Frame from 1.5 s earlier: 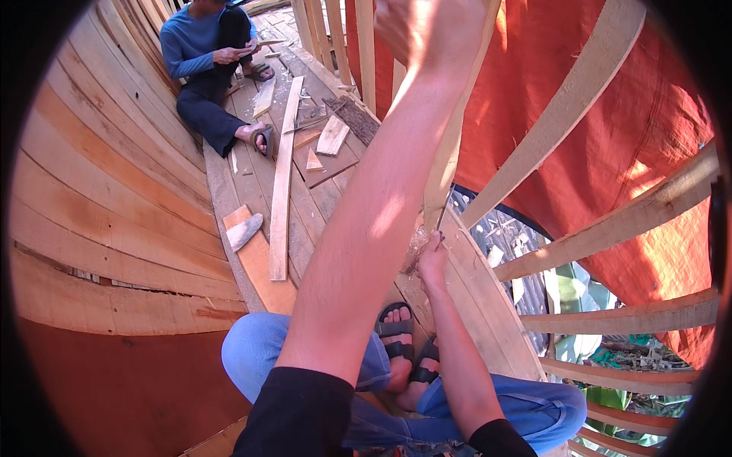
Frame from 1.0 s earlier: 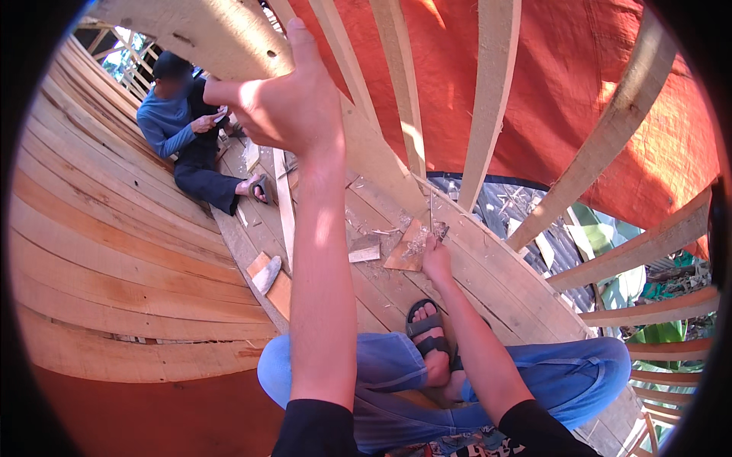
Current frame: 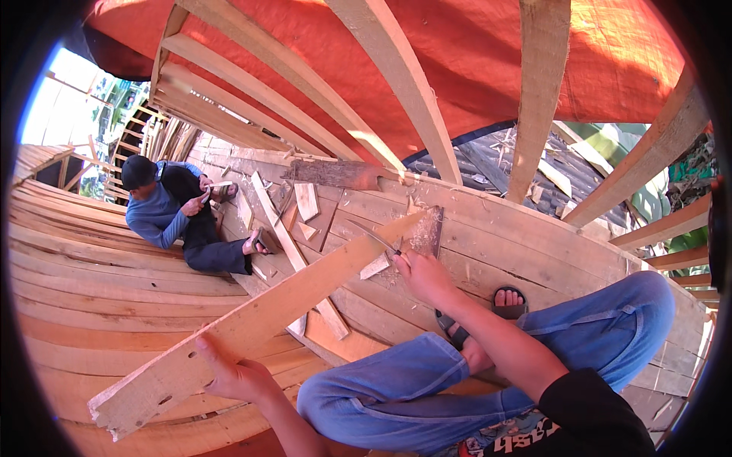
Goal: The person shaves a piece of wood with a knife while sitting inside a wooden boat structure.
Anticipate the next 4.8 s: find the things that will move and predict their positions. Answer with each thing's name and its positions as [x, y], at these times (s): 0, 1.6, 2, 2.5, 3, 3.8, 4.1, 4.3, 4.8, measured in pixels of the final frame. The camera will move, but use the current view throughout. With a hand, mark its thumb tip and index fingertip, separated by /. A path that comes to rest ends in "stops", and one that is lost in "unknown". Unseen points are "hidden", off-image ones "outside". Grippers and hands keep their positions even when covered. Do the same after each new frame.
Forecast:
long tapered wooden plank: [269, 312] [282, 322] [279, 323] [281, 323] [283, 326] [282, 322] [280, 324] [280, 325] [282, 317]
knife with curved blade: [381, 242] [393, 236] [376, 241] [391, 238] [399, 232] [390, 235] [396, 235] [401, 231] [421, 224]
left hand: [197, 342]/[189, 337] [207, 364]/[194, 361] [206, 364]/[195, 362] [205, 363]/[190, 361] [207, 368]/[189, 368] [203, 367]/[188, 365] [204, 367]/[186, 368] [204, 366]/[184, 368] [202, 360]/[184, 361]
right hand: [390, 260]/[402, 266] [407, 254]/[417, 261] [398, 257]/[409, 263] [407, 251]/[416, 261] [413, 242]/[422, 250] [408, 245]/[418, 255] [411, 242]/[421, 252] [418, 237]/[428, 247] [426, 238]/[435, 248]

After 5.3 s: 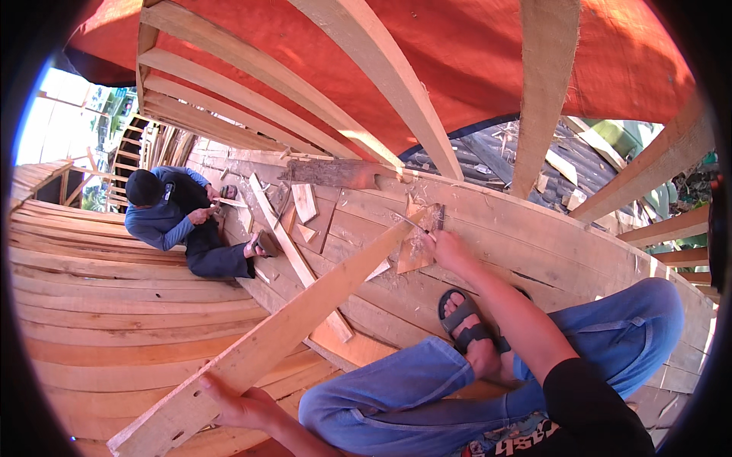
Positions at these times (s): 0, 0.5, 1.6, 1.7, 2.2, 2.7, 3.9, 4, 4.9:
long tapered wooden plank: [276, 332] [273, 335] [280, 337] [279, 343] [278, 344] [274, 347] [273, 343] [272, 348] [275, 333]
knife with curved blade: [416, 226] [414, 227] [408, 233] [405, 241] [406, 236] [398, 233] [413, 232] [398, 239] [394, 237]
left hand: [201, 380]/[188, 376] [200, 381]/[183, 377] [207, 384]/[191, 380] [210, 386]/[196, 380] [215, 387]/[204, 375] [215, 386]/[204, 374] [211, 385]/[201, 372] [211, 388]/[200, 374] [201, 380]/[190, 372]
right hand: [421, 239]/[432, 248] [428, 234]/[439, 244] [412, 247]/[425, 256] [415, 250]/[428, 259] [412, 250]/[426, 258] [408, 252]/[421, 260] [416, 246]/[429, 253] [415, 245]/[428, 253] [410, 245]/[425, 255]

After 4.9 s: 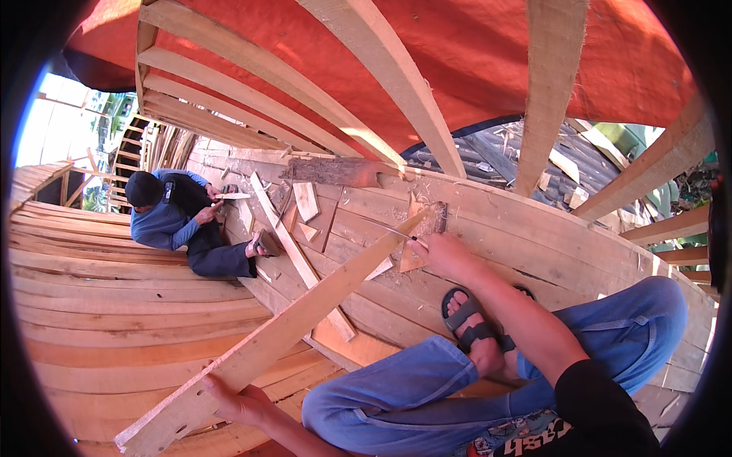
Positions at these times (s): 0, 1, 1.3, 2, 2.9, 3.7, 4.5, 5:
knife with curved blade: [400, 234] [424, 224] [429, 221] [425, 224] [412, 221] [414, 222] [424, 219] [435, 217]
left hand: [205, 379]/[193, 371] [203, 380]/[190, 370] [202, 378]/[187, 369] [200, 381]/[188, 370] [199, 371]/[183, 364] stops
right hand: [417, 242]/[432, 252] [427, 240]/[438, 250] [431, 238]/[442, 245] [435, 230]/[446, 239] [431, 229]/[440, 236] [426, 231]/[437, 240] [432, 229]/[443, 238] [438, 228]/[447, 238]

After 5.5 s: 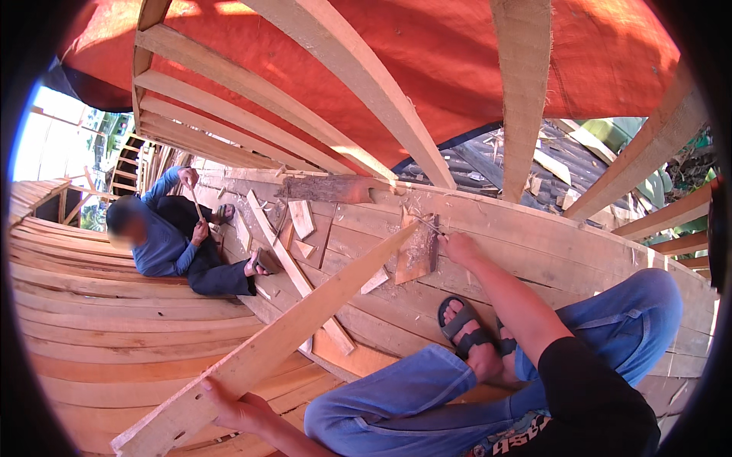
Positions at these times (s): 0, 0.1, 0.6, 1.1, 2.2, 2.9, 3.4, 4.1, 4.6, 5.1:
long tapered wooden plank: [277, 337] [275, 343] [275, 343] [265, 347] [260, 362] [269, 370] [270, 375] [271, 373] [276, 376] [280, 382]
knife with curved blade: [429, 226] [423, 231] [368, 263] [416, 219] [359, 272] [363, 274] [402, 263] [378, 268] [378, 268] [390, 259]
left hand: [201, 385]/[187, 384] [201, 386]/[186, 384] [204, 387]/[199, 378] [203, 385]/[205, 367] [205, 397]/[207, 375] [214, 408]/[212, 383] [216, 410]/[212, 384] [217, 413]/[213, 389] [220, 417]/[217, 391] [225, 426]/[219, 398]
right hand: [429, 241]/[439, 249] [431, 239]/[441, 247] [387, 278]/[400, 277] [425, 231]/[435, 227] [379, 297]/[388, 287] [393, 291]/[406, 287] [412, 276]/[423, 276] [398, 281]/[409, 280] [401, 279]/[412, 277] [408, 271]/[419, 269]

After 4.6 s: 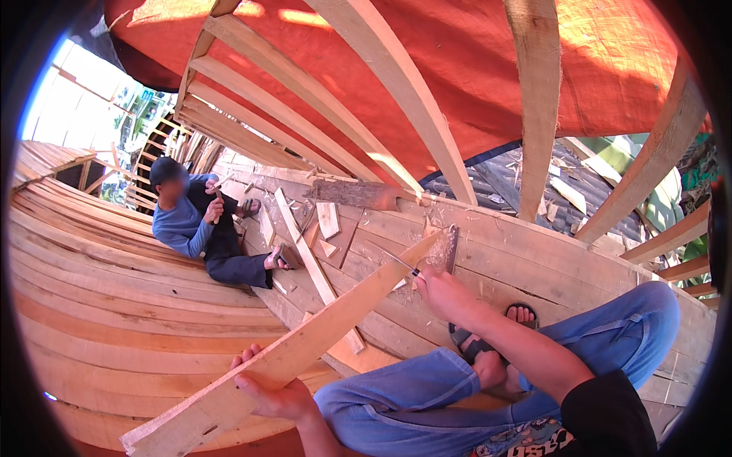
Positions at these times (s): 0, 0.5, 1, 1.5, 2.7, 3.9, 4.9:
long tapered wooden plank: [296, 347] [301, 353] [295, 349] [291, 349] [262, 366] [262, 367] [288, 352]
knife with curved blade: [403, 264] [415, 258] [423, 255] [400, 264] [437, 256] [439, 249] [440, 251]
left hand: [233, 379]/[233, 356] [237, 388]/[234, 363] [233, 383]/[231, 359] [231, 379]/[231, 359] [245, 370]/[246, 347] [245, 370]/[243, 347] [235, 375]/[235, 353]
right hand: [423, 277]/[434, 276] [430, 270]/[440, 270] [430, 274]/[440, 274] [422, 277]/[433, 275] [445, 264]/[454, 263] [444, 257]/[454, 256] [442, 257]/[453, 256]

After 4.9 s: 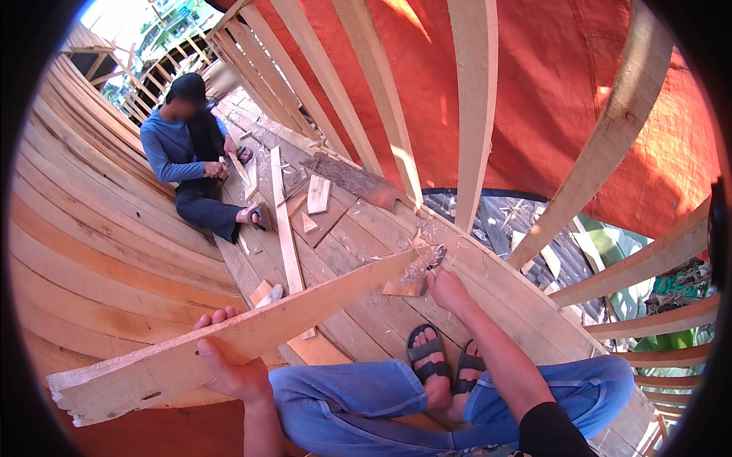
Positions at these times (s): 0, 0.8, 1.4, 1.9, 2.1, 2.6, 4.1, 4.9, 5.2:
long tapered wooden plank: [261, 328] [262, 326] [265, 324] [263, 319] [254, 322] [256, 322] [258, 313] [263, 305] [260, 305]
knife with curved blade: [426, 266] [433, 262] [435, 265] [435, 259] [412, 257] [426, 264] [417, 258] [437, 259] [436, 260]
left hand: [196, 340]/[198, 312] [195, 337]/[197, 309] [193, 337]/[198, 309] [190, 335]/[195, 308] [183, 337]/[189, 309] [188, 332]/[193, 306] [183, 322]/[190, 298] stops

